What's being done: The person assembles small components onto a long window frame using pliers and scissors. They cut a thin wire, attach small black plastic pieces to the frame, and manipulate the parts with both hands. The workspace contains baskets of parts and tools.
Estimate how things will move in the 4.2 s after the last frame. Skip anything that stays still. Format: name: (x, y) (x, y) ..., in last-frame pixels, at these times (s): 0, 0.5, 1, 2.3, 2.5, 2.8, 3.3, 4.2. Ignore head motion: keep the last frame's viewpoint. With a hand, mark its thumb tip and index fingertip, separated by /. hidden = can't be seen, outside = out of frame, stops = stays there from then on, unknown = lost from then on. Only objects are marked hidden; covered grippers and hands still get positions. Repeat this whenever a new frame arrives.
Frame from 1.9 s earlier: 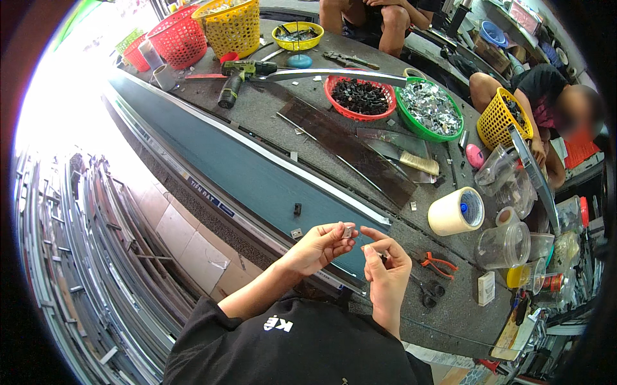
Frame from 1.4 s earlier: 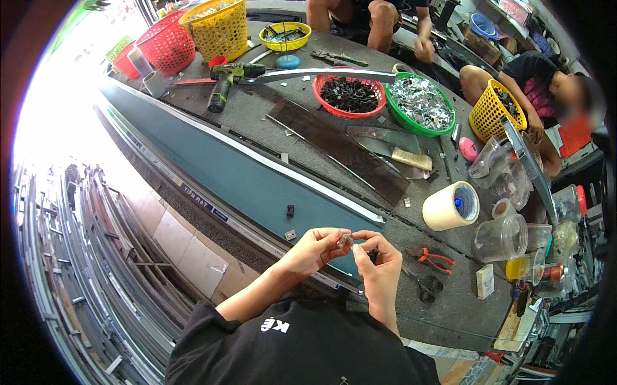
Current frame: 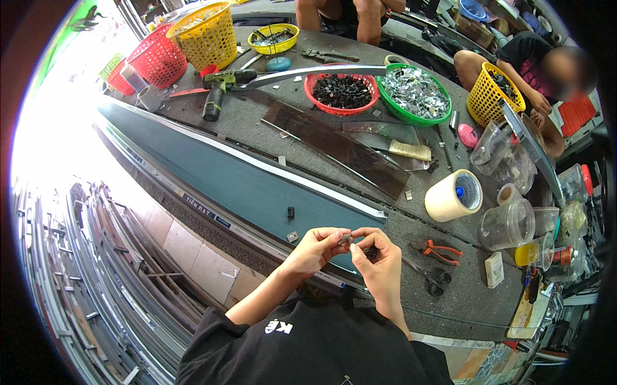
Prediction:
small square metal plate: (347, 239) (348, 238) hidden hidden (331, 232) hidden hidden hidden
thin grey-green cord: (436, 316) (436, 315) hidden (315, 217) (309, 225) hidden hidden hidden
left hand: (334, 232)/(349, 232) (337, 236)/(350, 234) (349, 238)/(349, 234) (268, 196)/(264, 200) (291, 211)/(289, 212) (329, 228)/(328, 210) (341, 242)/(354, 238) (346, 238)/(354, 229)
right hand: (352, 247)/(354, 252) (353, 243)/(353, 245) (355, 240)/(357, 240) (341, 229)/(345, 214) (323, 244)/(325, 216) (329, 239)/(328, 231) (355, 232)/(356, 241) (354, 233)/(355, 242)

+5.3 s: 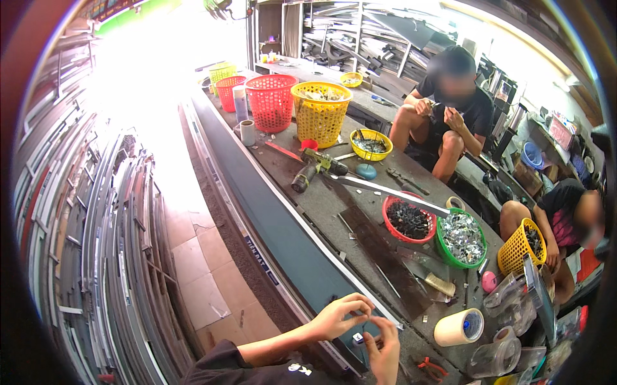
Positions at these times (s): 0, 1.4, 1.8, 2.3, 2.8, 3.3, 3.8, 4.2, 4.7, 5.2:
small square metal plate: (358, 338) hidden (364, 328) (367, 358) stops
left hand: (367, 318)/(367, 315) (366, 325)/(376, 319) (366, 328)/(374, 322) (363, 324)/(360, 321) (357, 299)/(364, 300) (369, 313)/(375, 320) (345, 299)/(346, 275) outside outside outside
right hand: (365, 332)/(372, 319) (373, 329)/(371, 335) (368, 332)/(367, 336) (364, 335)/(360, 337) (367, 332)/(362, 334) (367, 335)/(365, 335) (381, 369)/(384, 366) (363, 377)/(366, 378) (370, 371)/(371, 374) (369, 372)/(371, 373)

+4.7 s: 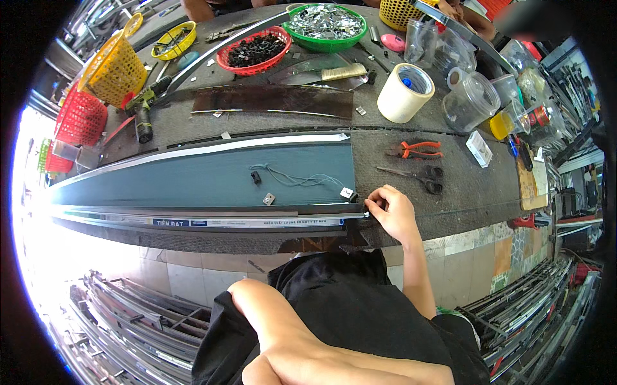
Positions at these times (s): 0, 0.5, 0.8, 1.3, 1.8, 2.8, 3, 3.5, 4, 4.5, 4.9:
orange-handled pliers: (414, 150) (414, 150) (414, 150) (414, 150) (414, 150) (414, 214) (411, 217) (404, 219) (398, 220) (399, 226) (422, 153)
black plastic end piece: (353, 197) (353, 197) (344, 196) (331, 193) (317, 191) (326, 181) stops
thin grey-green cord: (304, 180) (304, 180) (362, 194) (425, 200) (415, 219) (347, 198) stops
long aluminium frame rail: (183, 221) (183, 221) (183, 221) (183, 221) (183, 221) (225, 234) (231, 231) (236, 233) (239, 232) (240, 228) (236, 222)
left hand: outside (294, 380)/(364, 383) (404, 205)/(400, 185) (362, 180)/(347, 186) (338, 185)/(323, 188) (314, 200)/(316, 216) (314, 195)/(318, 210) (320, 197)/(323, 212) (315, 204)/(322, 211) (314, 207)/(320, 215) (313, 199)/(314, 217)
right hand: (368, 203)/(372, 204) (368, 205)/(371, 205) (396, 200)/(391, 199) (487, 204)/(487, 205) (546, 215)/(542, 220) (432, 229)/(417, 217) (431, 231)/(406, 223) (430, 230)/(413, 229) (429, 224)/(407, 222) (429, 232)/(404, 229) (441, 170)/(425, 153)

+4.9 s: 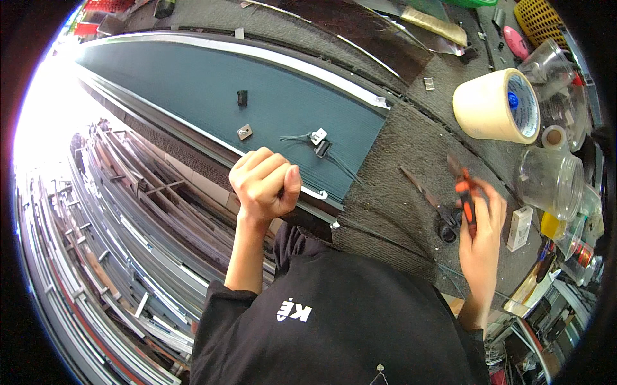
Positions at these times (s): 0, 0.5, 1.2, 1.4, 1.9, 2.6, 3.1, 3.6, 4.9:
black-handled scissors: (436, 207) (436, 207) (436, 207) (446, 214) (342, 273) (298, 198) (299, 202) (363, 281) (399, 267)
left hand: (293, 163)/(288, 180) (319, 233)/(329, 232) (307, 206)/(300, 204) (306, 204)/(302, 200) (307, 227)/(309, 222) (292, 214)/(295, 220) (281, 226)/(280, 228) (185, 179)/(180, 170) (178, 168)/(181, 169)
right hand: (470, 223)/(469, 192) (451, 234)/(468, 222) (460, 226)/(471, 210) (456, 233)/(467, 216) (354, 314)/(319, 278) (319, 247)/(273, 229) (310, 246)/(279, 227) (365, 311)/(327, 291) (402, 271)/(364, 257)

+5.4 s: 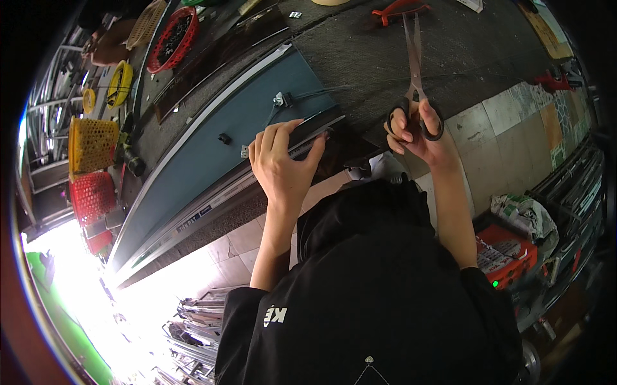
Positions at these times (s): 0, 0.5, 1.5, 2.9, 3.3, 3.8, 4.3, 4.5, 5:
black-handled scissors: (415, 87) (415, 87) (397, 81) (320, 35) stops
small square metal plate: (279, 99) (279, 99) (279, 99) (315, 78) (344, 73) (365, 116) (361, 110) (362, 114) hidden
black plastic end piece: (287, 99) (287, 99) (287, 99) (317, 68) (351, 72) hidden hidden hidden (375, 113)
thin grey-green cord: (347, 87) (347, 87) (347, 87) (465, 50) (476, 48) (462, 71) (459, 71) (459, 71) (450, 73)
long aluminium frame rail: (222, 195) (221, 195) (209, 173) (197, 168) (197, 168) (199, 171) stops
left hand: (317, 139)/(298, 125) (332, 128)/(293, 132) (345, 140)/(331, 115) (319, 96)/(305, 75) (350, 94)/(320, 78) (353, 136)/(336, 107) (355, 136)/(342, 111) (354, 135)/(340, 111) (360, 134)/(358, 113)
right hand: (428, 97)/(405, 131) (426, 100)/(402, 131) (399, 128)/(375, 92) (319, 80)/(302, 61) (346, 61)/(338, 69) (363, 106)/(362, 106) (363, 104)/(365, 103) (364, 108)/(366, 106) (370, 125)/(358, 110)

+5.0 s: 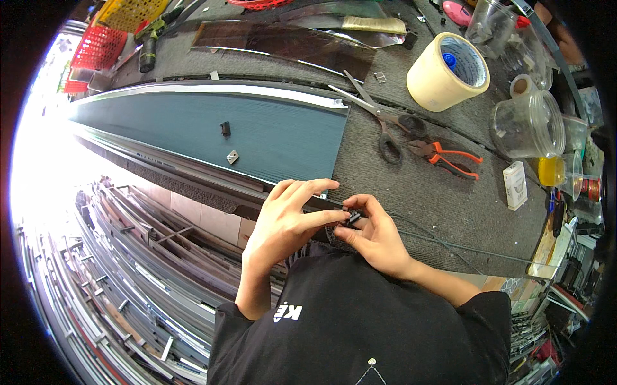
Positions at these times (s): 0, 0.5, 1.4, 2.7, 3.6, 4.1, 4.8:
black plastic end piece: (353, 218) (353, 213) (378, 217) (373, 215) (427, 236) (434, 234) (400, 211)
thin grey-green cord: (434, 240) (439, 241) (451, 246) (448, 247) (406, 226) (406, 226) (466, 249)
long aluminium frame rail: (188, 167) (185, 165) (162, 160) (173, 163) (185, 158) (193, 157) (186, 159)
left hand: (329, 223)/(341, 212) (308, 217)/(295, 200) (290, 213)/(278, 200) (344, 222)/(336, 188) (347, 209)/(343, 175) (341, 205)/(338, 174) (340, 211)/(338, 179)
right hand: (341, 226)/(345, 203) (359, 219)/(359, 199) (372, 224)/(371, 192) (366, 227)/(369, 186) (442, 178)/(465, 139) (412, 243)/(428, 220) (375, 222)/(386, 190)

